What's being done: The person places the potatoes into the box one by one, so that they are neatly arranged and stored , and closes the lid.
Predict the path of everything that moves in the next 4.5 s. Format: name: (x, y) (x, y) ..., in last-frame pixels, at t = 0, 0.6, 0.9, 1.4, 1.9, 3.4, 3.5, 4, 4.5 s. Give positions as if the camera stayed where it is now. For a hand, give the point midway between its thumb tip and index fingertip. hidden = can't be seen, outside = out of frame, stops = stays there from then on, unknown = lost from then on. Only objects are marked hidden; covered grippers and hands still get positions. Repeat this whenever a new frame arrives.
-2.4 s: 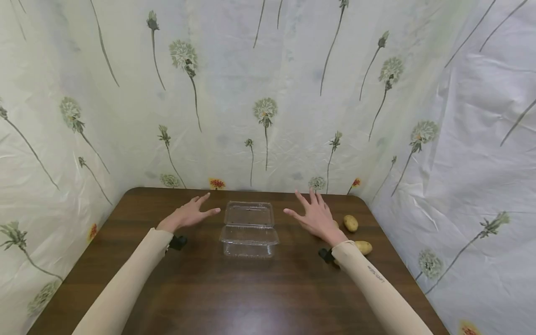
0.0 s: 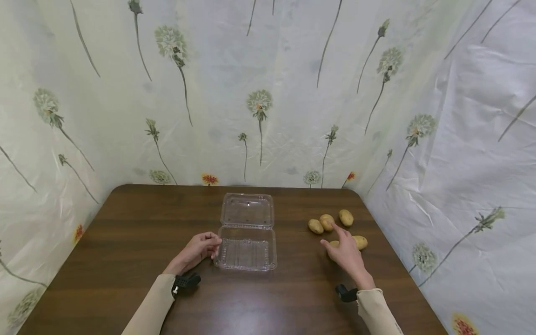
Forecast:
yellow potato: (334, 246) (334, 246) (335, 248) (335, 249) (332, 248) (319, 236) (319, 235) (314, 229) (307, 224)
right hand: (335, 229) (340, 237) (340, 241) (340, 243) (336, 241) (327, 230) (326, 229) (322, 224) (314, 219)

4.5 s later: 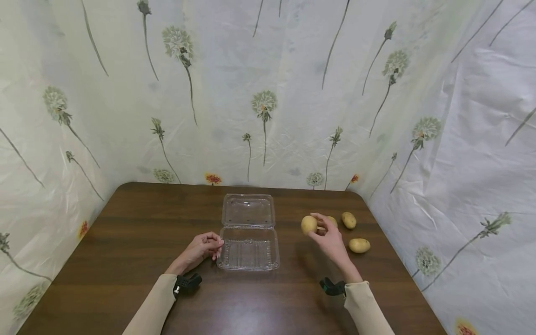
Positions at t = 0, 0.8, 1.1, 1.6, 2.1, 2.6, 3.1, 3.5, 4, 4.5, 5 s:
yellow potato: (309, 225) (288, 221) (282, 221) (271, 221) (262, 221) (250, 227) (241, 235) (238, 241) (236, 244) stops
right hand: (317, 221) (298, 218) (292, 217) (281, 218) (272, 217) (260, 224) (252, 232) (247, 236) (245, 239) stops

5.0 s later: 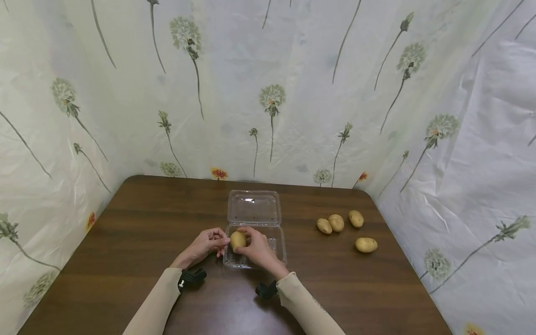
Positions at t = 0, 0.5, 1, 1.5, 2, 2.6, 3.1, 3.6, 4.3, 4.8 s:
right hand: (247, 237) (247, 236) (247, 237) (248, 235) (251, 233) (258, 225) (275, 215) (294, 211) (324, 208) (333, 211)

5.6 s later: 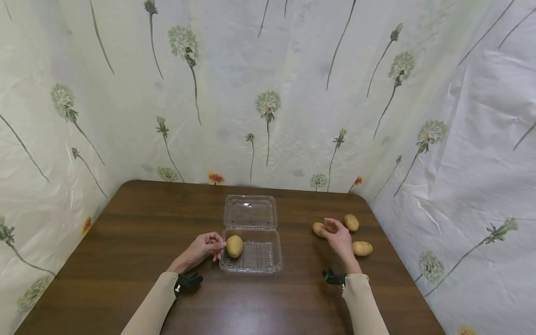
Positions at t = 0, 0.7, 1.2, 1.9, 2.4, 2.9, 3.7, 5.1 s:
yellow potato: (319, 229) (319, 229) (319, 229) (320, 229) (320, 228) (319, 226) (310, 219) (277, 218)
right hand: (330, 221) (329, 223) (329, 224) (329, 225) (329, 225) (328, 223) (319, 216) (287, 216)

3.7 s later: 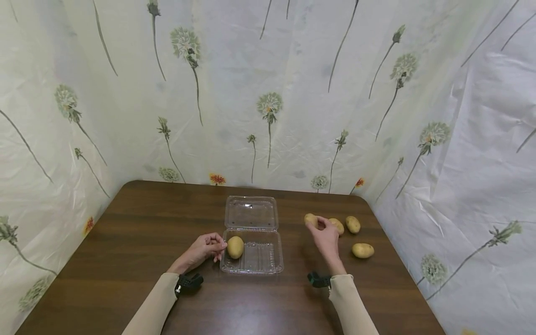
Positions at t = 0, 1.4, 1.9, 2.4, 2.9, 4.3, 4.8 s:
yellow potato: (312, 221) (278, 220) (267, 225) (257, 233) (253, 239) (251, 245) (251, 246)
right hand: (320, 218) (288, 217) (277, 223) (267, 230) (264, 235) (261, 242) (261, 242)

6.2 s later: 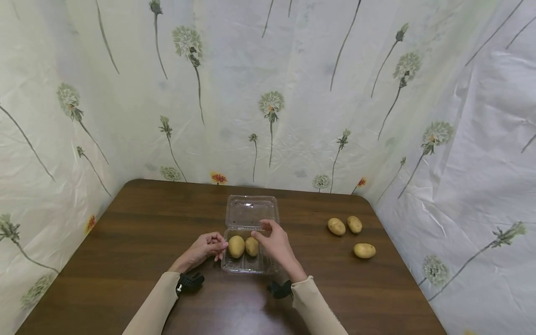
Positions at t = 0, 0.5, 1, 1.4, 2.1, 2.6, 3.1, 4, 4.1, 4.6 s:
right hand: (267, 224) (281, 218) (298, 216) (315, 218) (341, 219) stops

